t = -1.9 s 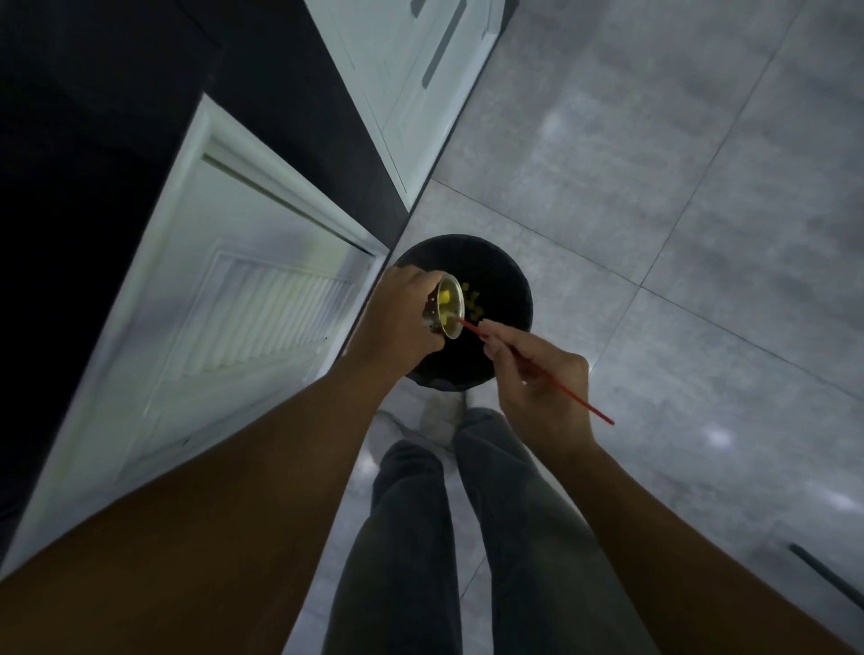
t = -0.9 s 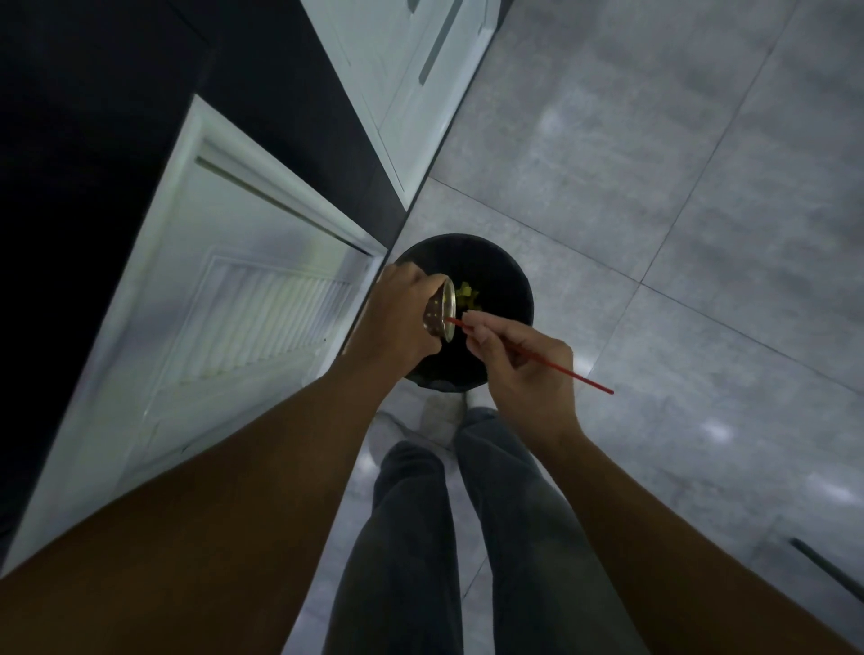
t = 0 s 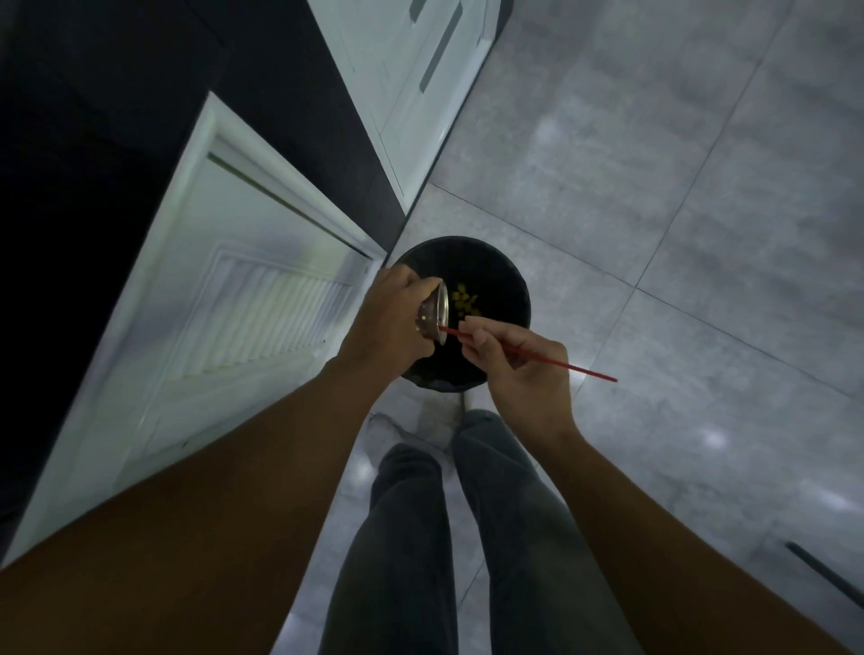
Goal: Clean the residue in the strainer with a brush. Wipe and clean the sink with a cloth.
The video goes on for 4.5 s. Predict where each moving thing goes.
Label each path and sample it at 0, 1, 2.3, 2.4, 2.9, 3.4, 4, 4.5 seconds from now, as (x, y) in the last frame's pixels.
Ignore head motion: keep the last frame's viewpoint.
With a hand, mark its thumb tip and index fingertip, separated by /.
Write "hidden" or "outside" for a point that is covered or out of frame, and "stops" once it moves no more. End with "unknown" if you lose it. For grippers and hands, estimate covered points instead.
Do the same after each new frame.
small metal strainer cup: (433, 312) (414, 317) outside outside outside outside outside outside
thin red-handled brush: (527, 355) (585, 339) outside outside outside outside outside outside
left hand: (431, 343)/(430, 274) (434, 366)/(397, 279) outside outside outside outside outside outside
right hand: (481, 335)/(472, 319) (547, 313)/(536, 288) outside outside outside outside outside outside

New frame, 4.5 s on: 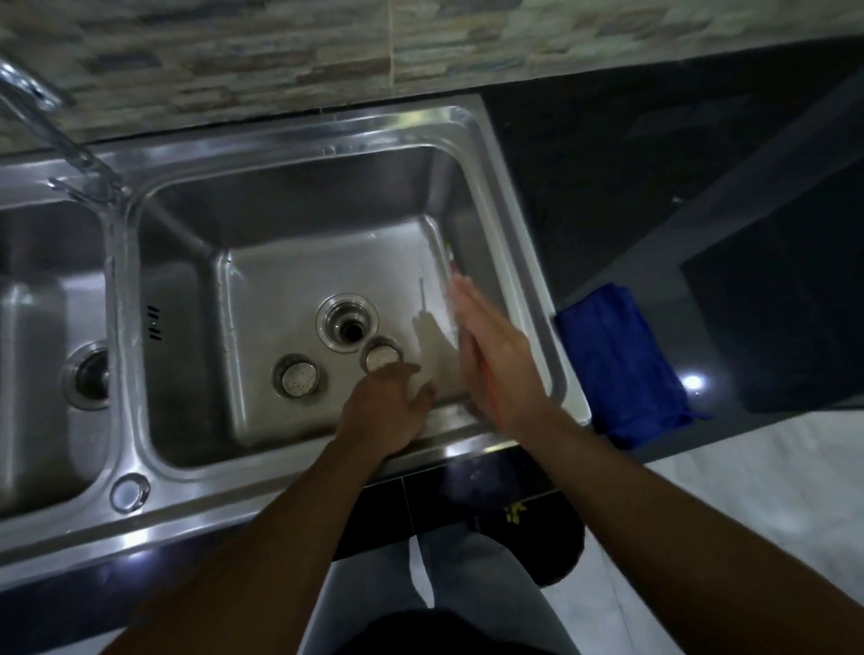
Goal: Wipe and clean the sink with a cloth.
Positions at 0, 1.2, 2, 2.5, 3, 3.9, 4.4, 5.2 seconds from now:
thin red-handled brush: (455, 270) (540, 207) (539, 209) (539, 209) (539, 209) (539, 209) hidden hidden
blue cloth: (622, 365) (622, 365) (623, 358) (625, 355) (626, 350) (204, 359) (107, 399) (121, 352)
left hand: (434, 380)/(422, 372) (481, 380)/(448, 399) (535, 343)/(559, 301) (574, 333)/(601, 300) (578, 324)/(592, 303) (76, 456)/(66, 415) outside outside
right hand: (459, 316)/(444, 283) (546, 211)/(548, 209) (583, 353)/(614, 311) (602, 375)/(620, 337) (606, 361)/(625, 318) (235, 392)/(204, 336) (100, 437)/(90, 377) (104, 383)/(73, 349)

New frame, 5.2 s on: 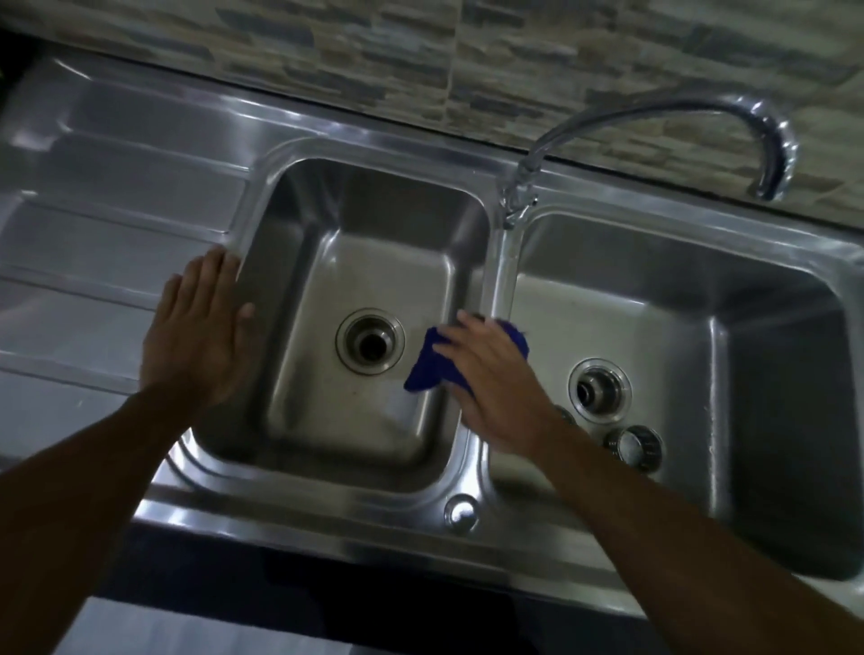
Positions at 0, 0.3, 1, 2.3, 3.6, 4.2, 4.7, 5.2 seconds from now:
blue cloth: (459, 354) (475, 269) (472, 277) (395, 166) (447, 186) (252, 216) (233, 245) (259, 177)
left hand: (244, 302)/(225, 253) (243, 283)/(230, 237) (256, 263)/(248, 219) (247, 258)/(241, 219) (246, 257)/(242, 218) (151, 287)/(135, 247) stops
right hand: (453, 383)/(440, 340) (463, 289)/(461, 258) (461, 298)/(454, 264) (419, 212)/(381, 149) (439, 236)/(444, 168) (255, 239)/(228, 195) (233, 281)/(211, 230) (258, 176)/(235, 136)

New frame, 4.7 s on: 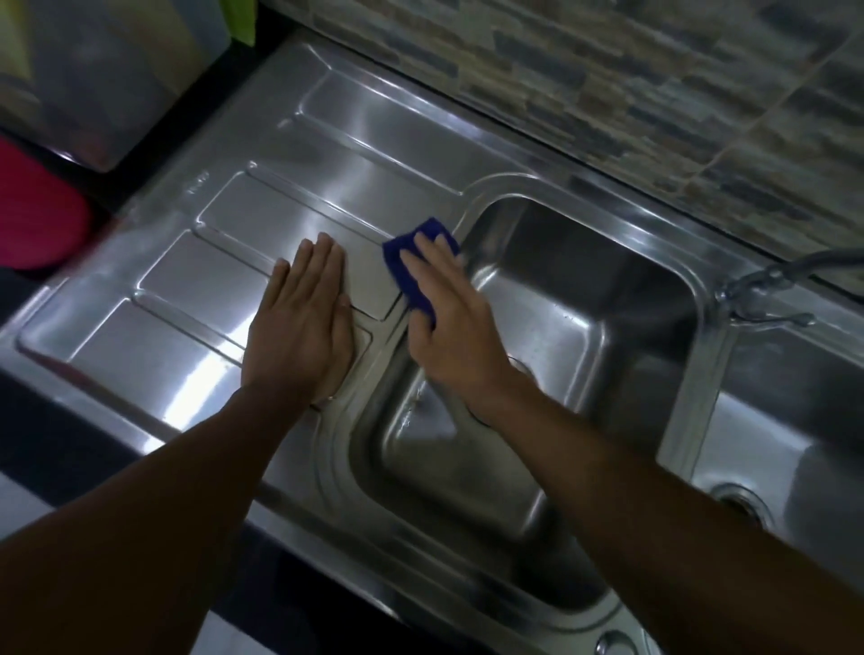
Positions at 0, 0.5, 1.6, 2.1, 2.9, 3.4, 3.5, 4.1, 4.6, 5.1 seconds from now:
blue cloth: (421, 265) (475, 206) (412, 296) (377, 516) (538, 620) (486, 585) (531, 616) (522, 450) (433, 421) (487, 317)
left hand: (343, 292)/(333, 246) (343, 294)/(334, 246) (332, 307)/(323, 257) (277, 462)/(260, 392) (343, 483)/(319, 416) (355, 488)/(334, 418) (356, 489)/(336, 420) (378, 344)/(381, 293) (397, 301)/(401, 254) (400, 301)/(402, 252)
right hand: (422, 306)/(417, 249) (484, 207)/(474, 162) (406, 314)/(402, 253) (388, 544)/(362, 483) outside/(498, 596) (477, 650)/(440, 573) outside/(492, 599) (529, 440)/(515, 413) (409, 475)/(393, 426) (466, 334)/(475, 300)

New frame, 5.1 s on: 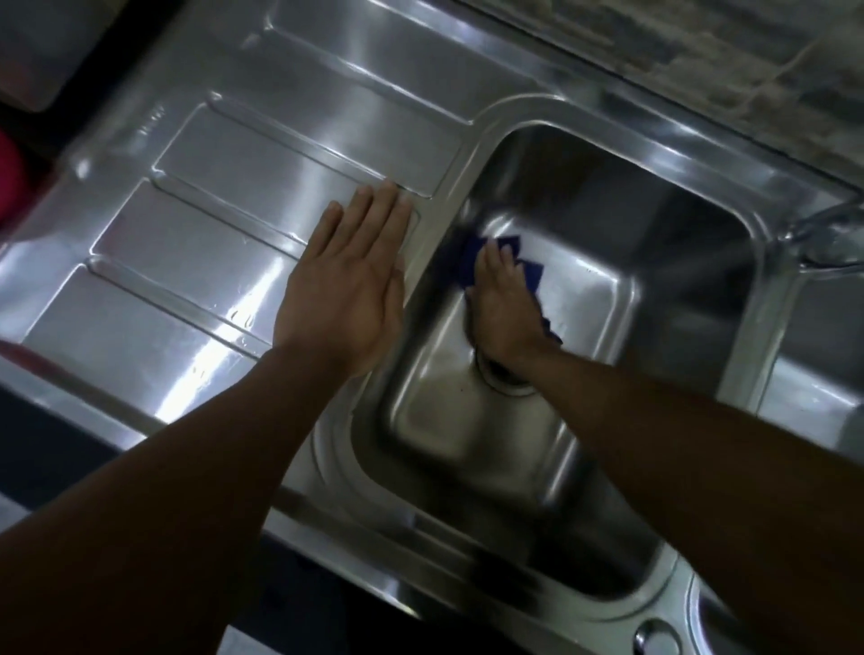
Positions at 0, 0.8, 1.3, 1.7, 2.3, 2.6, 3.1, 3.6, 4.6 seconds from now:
blue cloth: (501, 274) (578, 276) (510, 249) (607, 304) (515, 267) (474, 366) (540, 457) (594, 292) (492, 308)
left hand: (402, 257)/(402, 199) (456, 219)/(457, 163) (458, 218)/(457, 162) (455, 219)/(457, 160) (457, 218)/(456, 159) (453, 219)/(457, 162) (434, 263)/(433, 202) (438, 261)/(436, 198) (441, 258)/(436, 194)
right hand: (478, 294)/(487, 255) (563, 301)/(589, 261) (479, 270)/(510, 225) (581, 321)/(621, 292) (496, 280)/(504, 243) (438, 394)/(420, 350) (532, 483)/(507, 441) (589, 316)/(604, 270) (449, 357)/(462, 283)

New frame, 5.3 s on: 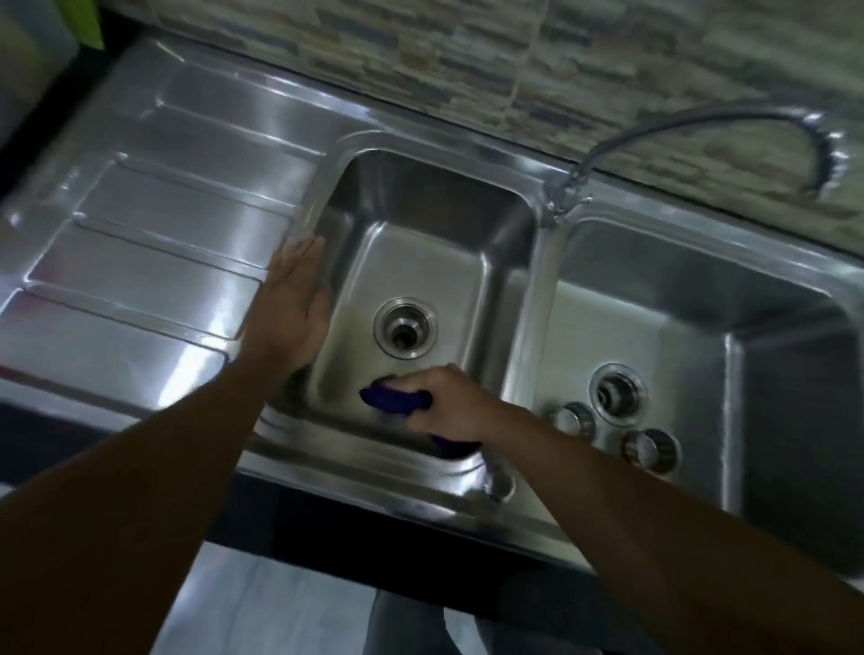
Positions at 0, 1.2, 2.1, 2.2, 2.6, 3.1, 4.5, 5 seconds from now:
blue cloth: (412, 402) (558, 259) (605, 305) (640, 248) (606, 203) (714, 246) (857, 289) (695, 235)
left hand: (321, 285)/(318, 241) (504, 459)/(482, 412) (538, 344)/(524, 298) (554, 315)/(540, 266) (557, 306)/(557, 254) (565, 303)/(558, 253) (579, 331)/(571, 288) (587, 326)/(577, 284)
right hand: (410, 422)/(383, 387) (544, 282)/(555, 248) (617, 304)/(623, 270) (638, 266)/(650, 231) (597, 253)/(593, 197) (686, 276)/(699, 231) (823, 328)/(862, 280) (672, 278)/(692, 225)

